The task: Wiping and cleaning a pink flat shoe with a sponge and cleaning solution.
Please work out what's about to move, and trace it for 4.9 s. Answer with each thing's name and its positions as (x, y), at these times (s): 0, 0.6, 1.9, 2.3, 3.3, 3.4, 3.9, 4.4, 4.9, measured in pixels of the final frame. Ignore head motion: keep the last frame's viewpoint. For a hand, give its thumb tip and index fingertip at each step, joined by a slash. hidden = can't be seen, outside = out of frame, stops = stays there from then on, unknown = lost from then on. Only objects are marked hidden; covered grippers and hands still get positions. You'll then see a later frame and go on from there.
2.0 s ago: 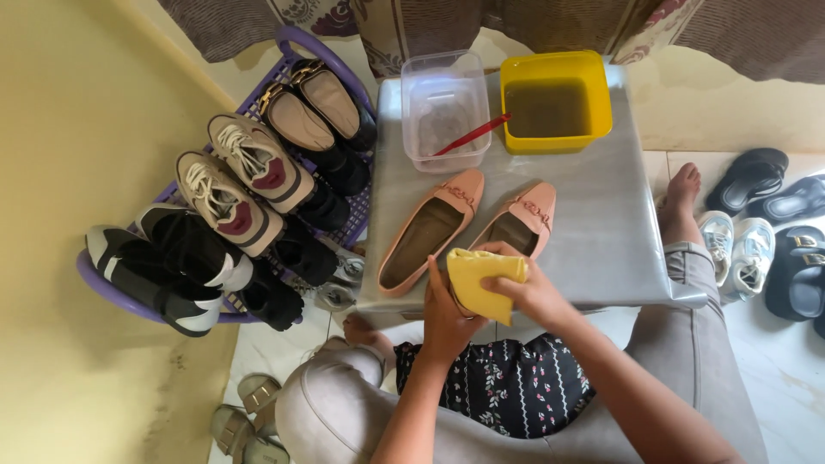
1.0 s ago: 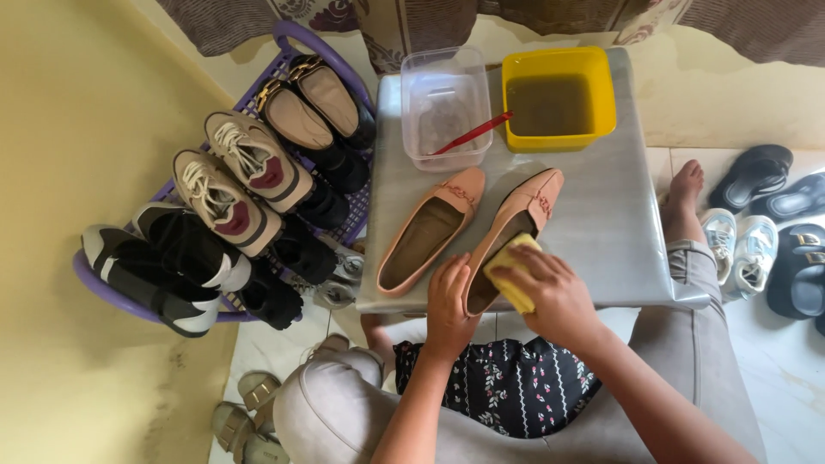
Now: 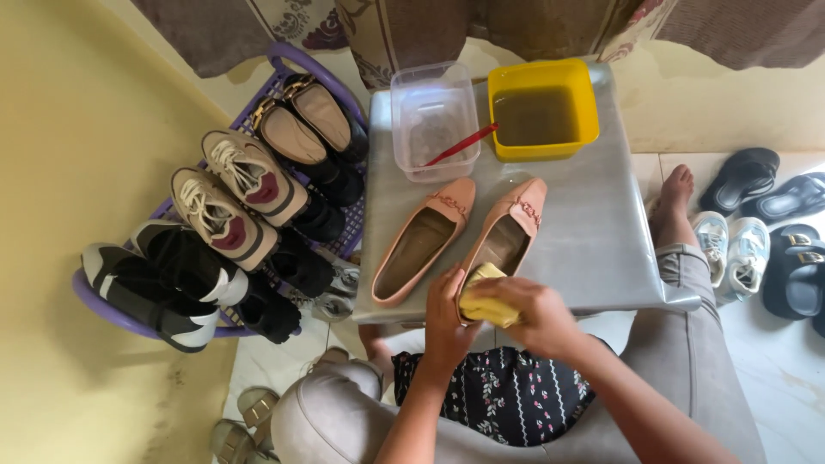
folded yellow sponge cloth: (489, 296) (479, 269) (484, 282) (489, 289) (508, 269) (508, 270) (505, 271) (522, 258) (507, 257)
left hand: (489, 303)/(465, 270) (495, 311)/(454, 265) (501, 319)/(447, 265) (505, 322)/(445, 268) (500, 321)/(456, 271) (501, 322)/(461, 273) (503, 321)/(464, 273) (507, 323)/(459, 266) (502, 326)/(450, 262)
right hand: (500, 318)/(473, 296) (495, 290)/(470, 255) (504, 313)/(486, 266) (483, 303)/(482, 267) (499, 266)/(508, 276) (498, 268)/(508, 280) (491, 280)/(504, 280) (504, 268)/(513, 240) (512, 259)/(493, 243)

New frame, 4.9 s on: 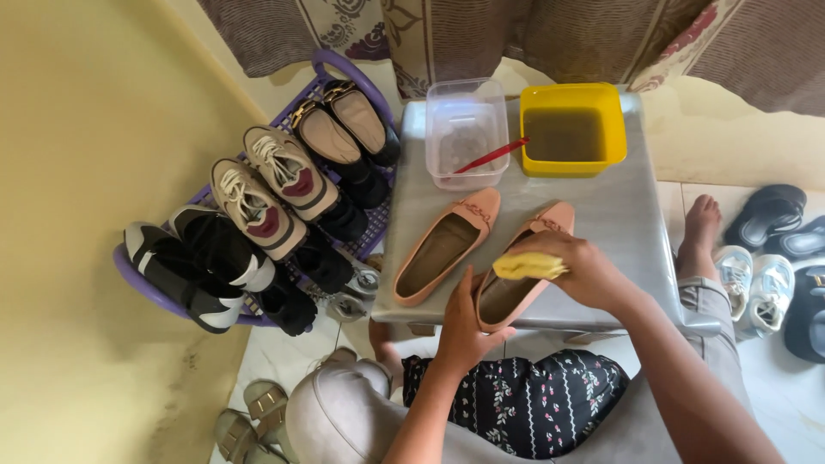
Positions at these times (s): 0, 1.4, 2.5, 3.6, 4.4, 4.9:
folded yellow sponge cloth: (528, 267) (513, 281) (513, 279) (542, 278) (546, 313) (564, 241)
left hand: (517, 335)/(470, 269) (510, 329)/(467, 268) (520, 321)/(469, 264) (525, 313)/(477, 255) (463, 284)/(477, 262) (491, 284)/(488, 261)
right hand: (533, 269)/(516, 252) (523, 299)/(500, 273) (526, 294)/(510, 262) (540, 294)/(539, 266) (548, 327)/(545, 290) (549, 265)/(569, 223)

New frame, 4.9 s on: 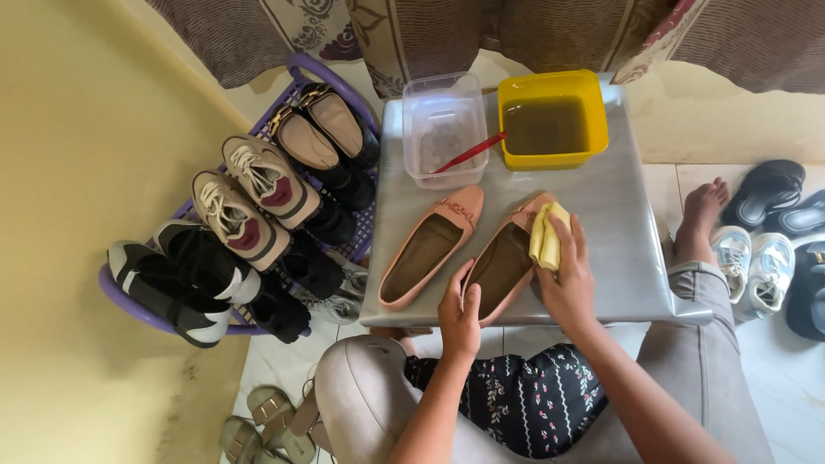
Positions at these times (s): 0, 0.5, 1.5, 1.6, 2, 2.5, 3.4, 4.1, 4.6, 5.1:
folded yellow sponge cloth: (549, 236) (493, 340) (486, 251) (470, 265) (543, 236) (545, 231) (529, 323) (481, 270) (565, 243) (493, 206)
pink flat shoe: (508, 258) (510, 258) (510, 254) (509, 252) (509, 259) (504, 261) (508, 263) (515, 258) (563, 265) (567, 261)
pink flat shoe: (431, 246) (431, 246) (431, 246) (431, 246) (431, 246) (431, 246) (431, 246) (437, 249) (460, 251) (464, 253)
left hand: (476, 284)/(473, 261) (442, 289)/(464, 259) (497, 308)/(440, 268) (493, 315)/(428, 275) (511, 319)/(460, 264) (514, 310)/(472, 268) (406, 291)/(394, 277) (443, 295)/(403, 268) (450, 287)/(423, 266) (462, 304)/(433, 262)
right hand: (536, 261)/(552, 217) (504, 375)/(490, 315) (485, 273)/(456, 249) (470, 287)/(450, 266) (548, 244)/(541, 236) (538, 262)/(533, 213) (526, 326)/(524, 290) (487, 257)/(493, 264) (578, 231)/(585, 257) (486, 228)/(483, 186)

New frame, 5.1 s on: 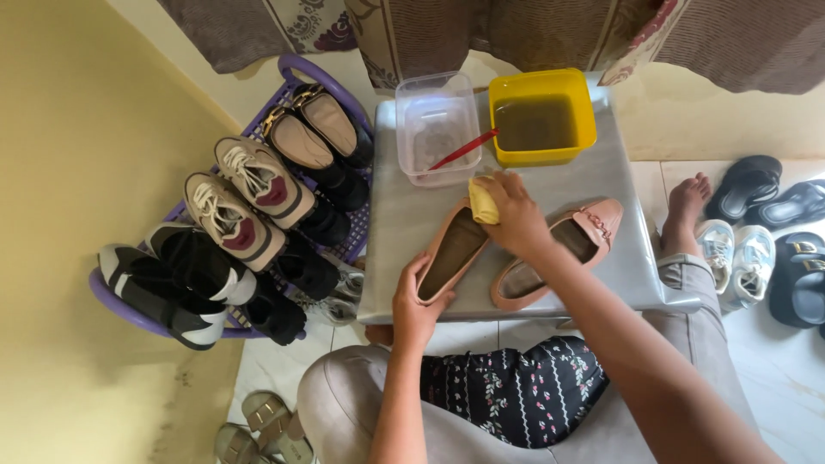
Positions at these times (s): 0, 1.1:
folded yellow sponge cloth: (486, 198) (428, 272)
pink flat shoe: (459, 245) (468, 231)
left hand: (458, 295)/(429, 254) (462, 292)/(372, 262)
right hand: (480, 220)/(476, 179) (432, 288)/(414, 270)

